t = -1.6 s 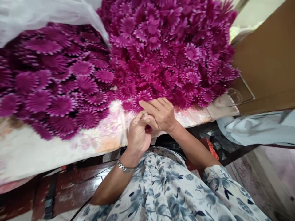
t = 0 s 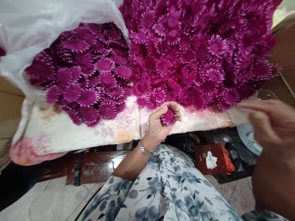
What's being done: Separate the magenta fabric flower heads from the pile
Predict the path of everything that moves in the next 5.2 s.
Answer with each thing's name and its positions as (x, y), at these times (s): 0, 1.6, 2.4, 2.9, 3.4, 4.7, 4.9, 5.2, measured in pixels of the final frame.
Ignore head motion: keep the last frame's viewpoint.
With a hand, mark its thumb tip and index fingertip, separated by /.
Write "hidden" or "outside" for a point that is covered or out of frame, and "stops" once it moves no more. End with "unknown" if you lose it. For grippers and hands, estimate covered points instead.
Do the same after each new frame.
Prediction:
stack of magenta fabric flower heads: (168, 117) (143, 114) hidden hidden hidden (156, 119) (157, 122) (163, 115)
left hand: (168, 106)/(175, 105) (136, 100)/(149, 111) (148, 108)/(161, 106) (147, 106)/(163, 104) unknown
right hand: (252, 111)/(243, 102) (164, 133)/(154, 129) (148, 120)/(136, 96) (148, 118)/(140, 91) (150, 119)/(141, 97) (159, 121)/(158, 109) (159, 121)/(160, 115) (168, 116)/(171, 114)

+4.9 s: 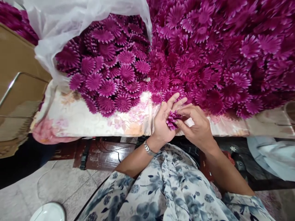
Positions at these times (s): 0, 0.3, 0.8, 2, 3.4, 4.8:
stack of magenta fabric flower heads: (172, 120) (180, 114) (187, 116) (181, 117) (174, 116) (175, 120)
left hand: (165, 99)/(180, 95) (183, 115)/(181, 108) (177, 116)/(179, 110) (185, 120)/(182, 115) (176, 114)/(175, 115) (175, 117)/(174, 122)
right hand: (175, 119)/(177, 114) (185, 116)/(188, 115) (191, 117)/(190, 116) (182, 117)/(183, 119) (194, 111)/(196, 104) (193, 104)/(192, 103)

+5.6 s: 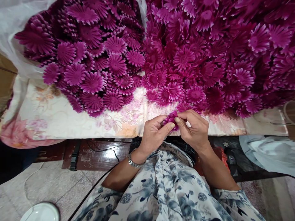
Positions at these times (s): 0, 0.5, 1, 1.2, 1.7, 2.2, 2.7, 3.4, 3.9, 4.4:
stack of magenta fabric flower heads: (172, 120) (166, 122) (162, 121) (163, 121) (172, 120) (170, 128) (168, 127) (162, 117) (164, 114) (167, 111)
magenta fabric flower head: hidden hidden (198, 96) (198, 99) (188, 108) (186, 116) (189, 115) hidden hidden hidden
left hand: (175, 123)/(172, 126) (168, 119)/(167, 118) (170, 120)/(168, 113) (173, 115)/(171, 115) (182, 110)/(183, 117) (182, 122)/(182, 126) (180, 121)/(181, 115) (170, 110)/(172, 108) (171, 105)/(172, 96) (175, 103)/(176, 90)
right hand: (176, 118)/(175, 120) (194, 96)/(196, 85) (201, 99)/(201, 91) (205, 100)/(202, 91) (186, 113)/(186, 99) (190, 117)/(186, 111) (192, 113)/(196, 123) (173, 99)/(180, 90) (181, 102)/(181, 89) (187, 101)/(190, 83)

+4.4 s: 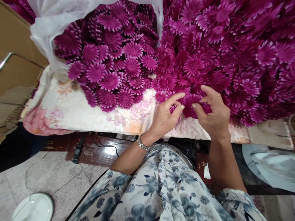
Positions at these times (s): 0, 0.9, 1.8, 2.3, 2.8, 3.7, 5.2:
stack of magenta fabric flower heads: (174, 112) (178, 122) (171, 121) (174, 123) (172, 121) (174, 113) (177, 113)
left hand: (183, 106)/(185, 94) (188, 113)/(188, 115) (178, 110)/(179, 111) (181, 115)/(182, 117) (180, 111)/(181, 111) (182, 105)/(188, 95) (179, 112)/(182, 101)
right hand: (194, 104)/(199, 89) (188, 117)/(191, 109) (204, 101)/(203, 103) (183, 117)/(183, 114) (199, 91)/(208, 111) (188, 93)/(187, 92) (181, 115)/(183, 108)

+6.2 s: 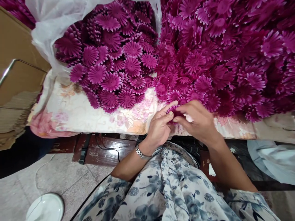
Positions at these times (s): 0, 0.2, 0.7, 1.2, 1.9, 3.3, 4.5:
stack of magenta fabric flower heads: (175, 112) (175, 115) (171, 115) (171, 114) (170, 110) stops
left hand: (176, 112)/(178, 103) (177, 115)/(180, 104) (172, 113)/(172, 104) (172, 110)/(174, 102) (173, 106)/(175, 97) (171, 108)/(174, 98) (168, 108)/(169, 99)
right hand: (182, 110)/(181, 107) (175, 113)/(175, 116) (185, 98)/(184, 99) (171, 112)/(171, 115) (172, 109)/(172, 111) (176, 104)/(177, 101) (174, 106)/(171, 108)

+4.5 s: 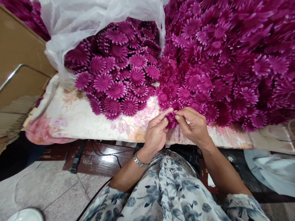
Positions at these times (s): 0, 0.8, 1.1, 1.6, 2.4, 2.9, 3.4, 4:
stack of magenta fabric flower heads: (171, 120) (170, 122) (168, 124) (169, 126) (168, 131) (170, 133) (168, 134) (165, 132)
magenta fabric flower head: hidden hidden hidden hidden (175, 121) (178, 121) (180, 121) (205, 91)
left hand: (172, 118)/(172, 109) (172, 114)/(170, 112) (168, 113)/(168, 111) (174, 118)/(172, 118) (173, 120)/(171, 121) (177, 123)/(175, 120) (176, 122)/(174, 121) (171, 118)/(166, 121)
right hand: (177, 116)/(174, 118) (180, 114)/(177, 115) (182, 112)/(180, 114) (180, 114)/(178, 116) (179, 118)/(174, 112) (181, 118)/(180, 111) (184, 118)/(177, 109) (208, 93)/(211, 77)

